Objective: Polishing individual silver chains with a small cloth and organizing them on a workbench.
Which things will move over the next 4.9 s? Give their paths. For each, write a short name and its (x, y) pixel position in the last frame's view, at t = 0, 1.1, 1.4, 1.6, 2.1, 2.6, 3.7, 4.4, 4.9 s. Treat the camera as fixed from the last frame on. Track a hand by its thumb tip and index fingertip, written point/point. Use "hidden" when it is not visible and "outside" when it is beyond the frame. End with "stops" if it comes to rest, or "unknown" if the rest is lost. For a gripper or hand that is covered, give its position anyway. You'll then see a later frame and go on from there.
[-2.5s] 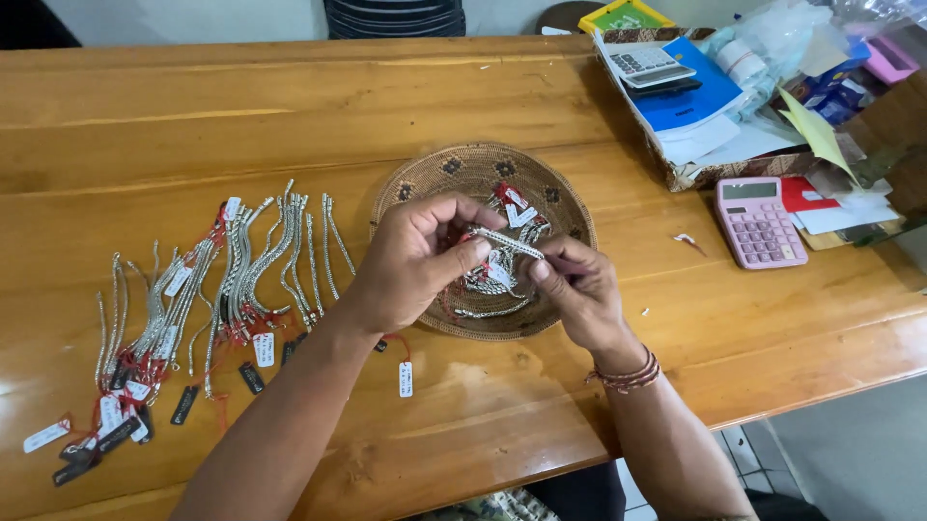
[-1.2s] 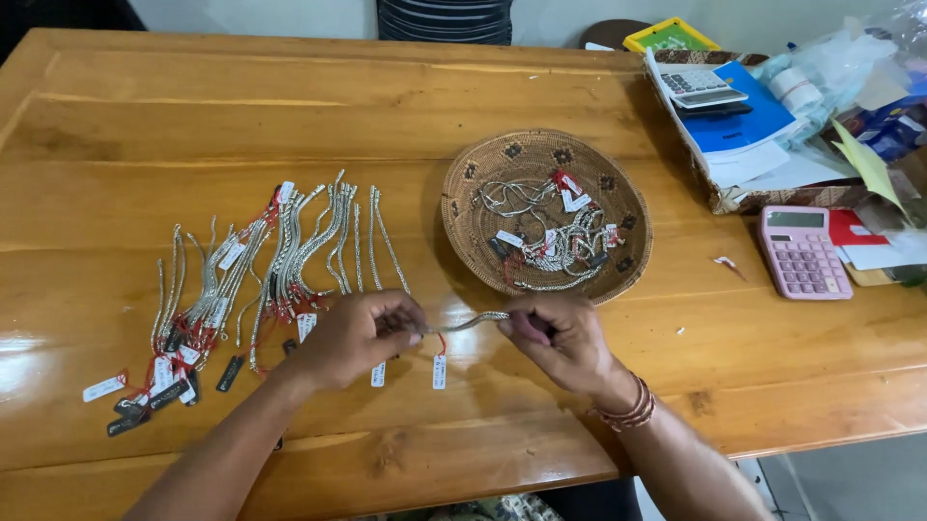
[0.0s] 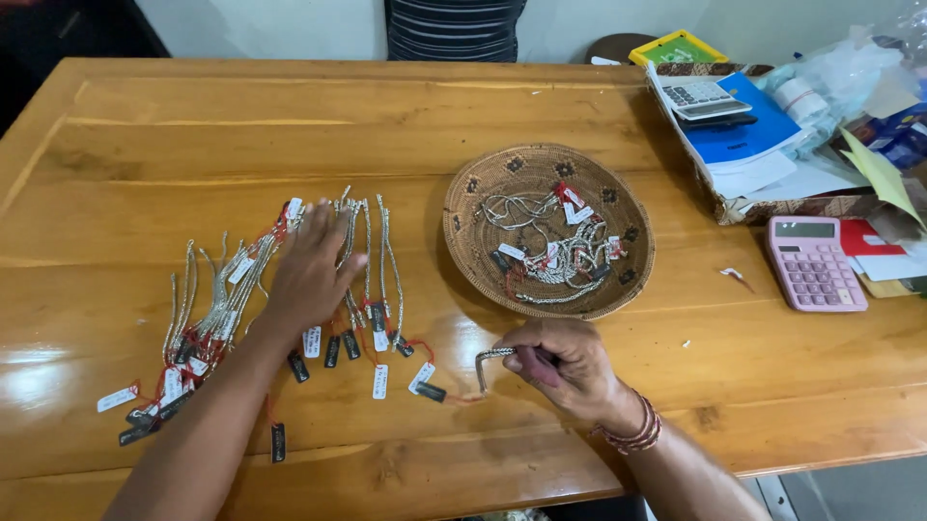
silver chain with tags: (482, 359) (430, 307) (425, 307) (429, 309) (433, 318) (428, 443) (439, 357) (429, 409) (427, 458)
small maroon polishing cloth: (536, 365) (506, 305) (484, 328) (483, 333) (467, 327) (460, 331) (464, 322) (485, 335) (461, 340)
left hand: (362, 254)/(346, 213) (433, 317)/(448, 306) (425, 313)/(442, 309) (429, 317)/(443, 307) (435, 325)/(447, 316) (456, 346)/(461, 362) (451, 348)/(435, 369) (437, 334)/(452, 342) (460, 354)/(456, 369)
right hand: (505, 350)/(497, 345) (479, 308)/(463, 268) (488, 326)/(485, 350) (487, 335)/(458, 302) (468, 324)/(456, 326) (454, 327)/(450, 341) (448, 330)/(451, 336) (487, 310)/(467, 314) (457, 322)/(448, 324)

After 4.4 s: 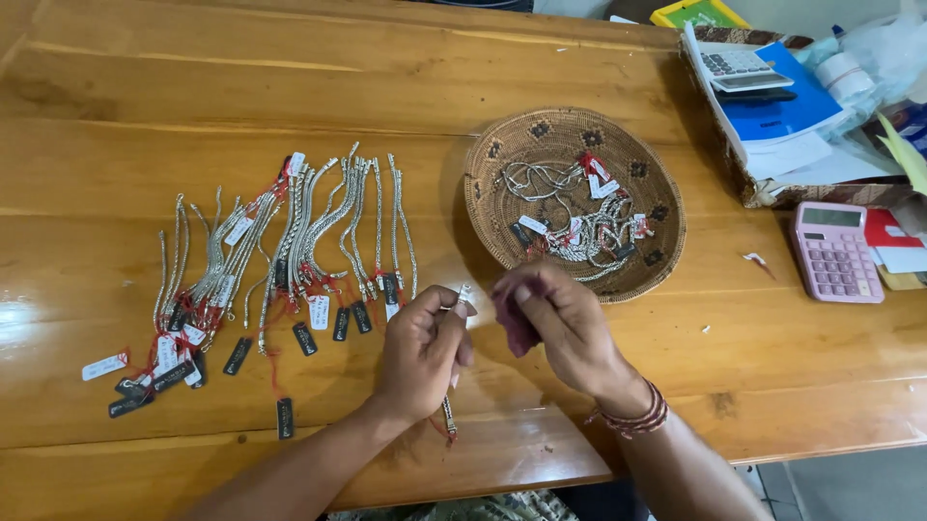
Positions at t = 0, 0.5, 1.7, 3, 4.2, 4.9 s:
silver chain with tags: (450, 391) (451, 445) (465, 379) (479, 371) (490, 339) (492, 277)
small maroon polishing cloth: (517, 317) (488, 321) (486, 322) (510, 308) (516, 307) (506, 330)
left hand: (461, 312)/(476, 321) (488, 336)/(482, 351) (469, 325)/(493, 357) (491, 337)/(505, 368) (489, 334)/(505, 351) (471, 317)/(486, 349)
right hand: (520, 290)/(497, 293) (485, 301)/(473, 303) (486, 321)/(474, 326) (506, 295)/(502, 310) (509, 292)/(499, 282) (514, 292)/(514, 333)

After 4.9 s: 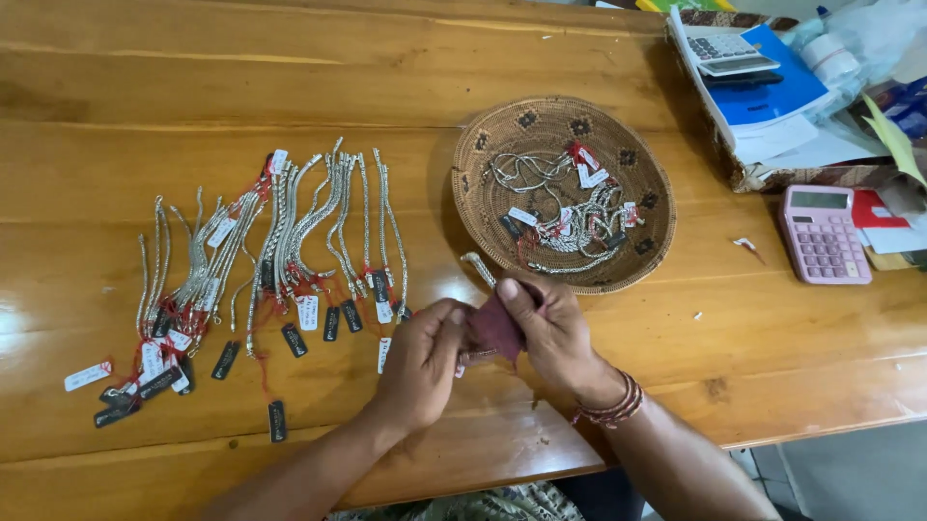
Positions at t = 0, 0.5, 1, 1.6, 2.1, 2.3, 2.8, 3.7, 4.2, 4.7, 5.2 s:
silver chain with tags: (481, 271) (432, 309) (432, 309) (417, 299) (406, 299) (412, 303) (401, 293) (392, 295) (393, 296) (383, 300) (400, 307)
small maroon polishing cloth: (497, 324) (456, 361) (459, 354) (439, 344) (426, 337) (428, 336) (433, 329) (436, 335) (447, 346) (437, 354) (452, 351)
left hand: (462, 312)/(477, 344) (415, 270)/(449, 264) (418, 276)/(449, 274) (380, 256)/(417, 248) (371, 251)/(404, 244) (379, 254)/(410, 250) (365, 249)/(400, 240) (349, 244)/(387, 236) (343, 247)/(385, 237) (327, 245)/(376, 238) (359, 258)/(407, 258)
right hand: (504, 286)/(505, 327) (439, 334)/(436, 354) (453, 316)/(453, 348) (449, 333)/(426, 325) (437, 350)/(441, 341) (443, 343)/(447, 327) (448, 328)/(446, 354) (437, 340)/(431, 355) (429, 344)/(427, 365) (428, 377)/(420, 378) (441, 354)/(442, 380)

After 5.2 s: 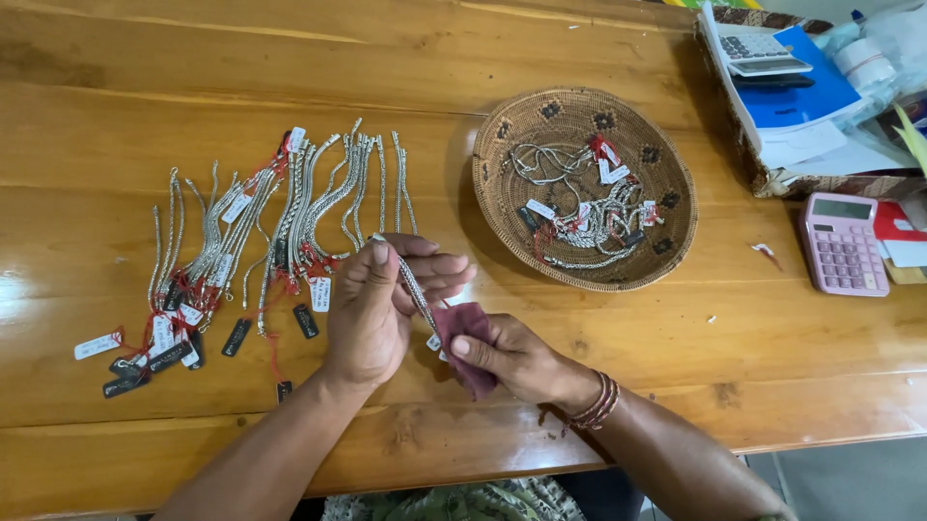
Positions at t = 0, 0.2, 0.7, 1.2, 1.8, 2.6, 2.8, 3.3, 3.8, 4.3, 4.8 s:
silver chain with tags: (417, 294) (424, 294) (440, 301) (453, 313) (469, 302) (450, 293) (449, 291) (455, 297) (469, 295) (465, 353) (475, 344)
small maroon polishing cloth: (466, 342) (467, 334) (470, 338) (484, 330) (499, 324) (475, 311) (476, 309) (488, 309) (499, 306) (502, 308) (492, 316)
left hand: (380, 242)/(428, 244) (397, 250)/(446, 255) (432, 265)/(472, 273) (457, 278)/(486, 300) (477, 304)/(513, 279) (443, 277)/(475, 273) (444, 273)/(487, 253) (446, 276)/(481, 254) (467, 289)/(509, 270) (474, 296)/(520, 272) (470, 300)/(511, 266)
right hand: (455, 344)/(454, 370) (450, 340)/(448, 363) (448, 347)/(431, 346) (460, 333)/(454, 355) (476, 312)/(468, 334) (476, 303)/(459, 319) (481, 303)/(467, 303) (465, 311)/(460, 327) (476, 299)/(467, 311) (477, 304)/(475, 336) (481, 305)/(475, 326)

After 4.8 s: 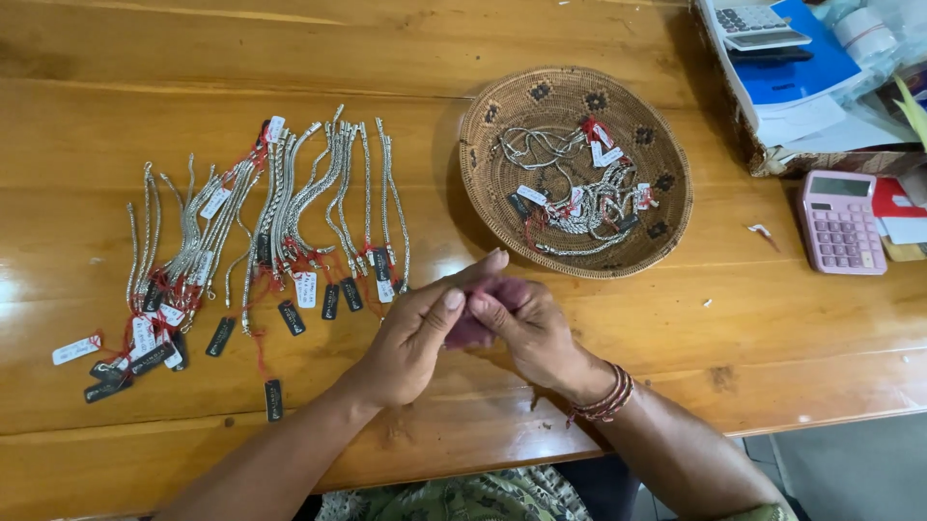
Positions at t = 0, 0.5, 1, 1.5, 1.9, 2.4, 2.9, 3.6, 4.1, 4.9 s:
silver chain with tags: (463, 339) (473, 330) (449, 301) (443, 293) (448, 290) (433, 286) (417, 284) (389, 282) (384, 280) (388, 321)
small maroon polishing cloth: (481, 308) (466, 315) (449, 312) (442, 319) (453, 324) (443, 333) (442, 329) (425, 339) (432, 342) (421, 370)
left hand: (456, 293)/(499, 256) (458, 289)/(489, 261) (440, 269)/(466, 248) (428, 259)/(462, 241) (438, 267)/(469, 246) (413, 254)/(447, 253) (385, 241)/(423, 240) (323, 222)/(368, 215) (307, 215)/(352, 208) (304, 219)/(356, 230)
right hand: (469, 297)/(464, 318) (472, 291)/(461, 320) (459, 304)/(438, 294) (461, 310)/(442, 302) (465, 299)/(459, 315) (456, 308)/(457, 333) (447, 323)/(432, 333) (448, 343)/(434, 347) (440, 350)/(425, 350) (429, 371)/(417, 374)

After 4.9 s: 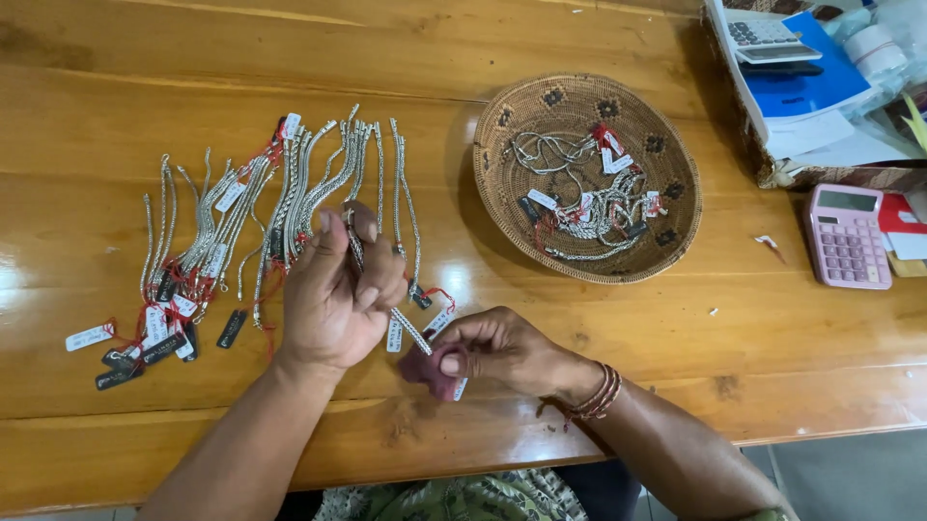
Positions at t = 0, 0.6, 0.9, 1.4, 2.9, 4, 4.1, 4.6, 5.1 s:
silver chain with tags: (401, 318) (387, 275) (395, 279) (420, 301) (458, 302) (485, 312) (493, 310) (491, 280) (488, 300)
small maroon polishing cloth: (432, 369) (431, 372) (421, 370) (435, 355) (452, 339) (534, 264) (515, 270) (488, 314) (505, 354)
left hand: (324, 215)/(374, 228) (364, 233)/(406, 258) (376, 240)/(412, 258) (399, 251)/(428, 269) (454, 281)/(492, 296) (453, 258)/(469, 256) (463, 264)/(478, 264) (499, 281)/(503, 273) (459, 240)/(481, 257)
right hand: (439, 369)/(427, 373) (440, 357)/(428, 365) (433, 356)/(425, 371) (437, 343)/(436, 359) (462, 316)/(452, 328) (566, 242)/(544, 235) (514, 273)/(508, 243) (486, 297)/(482, 288) (529, 342)/(515, 360)

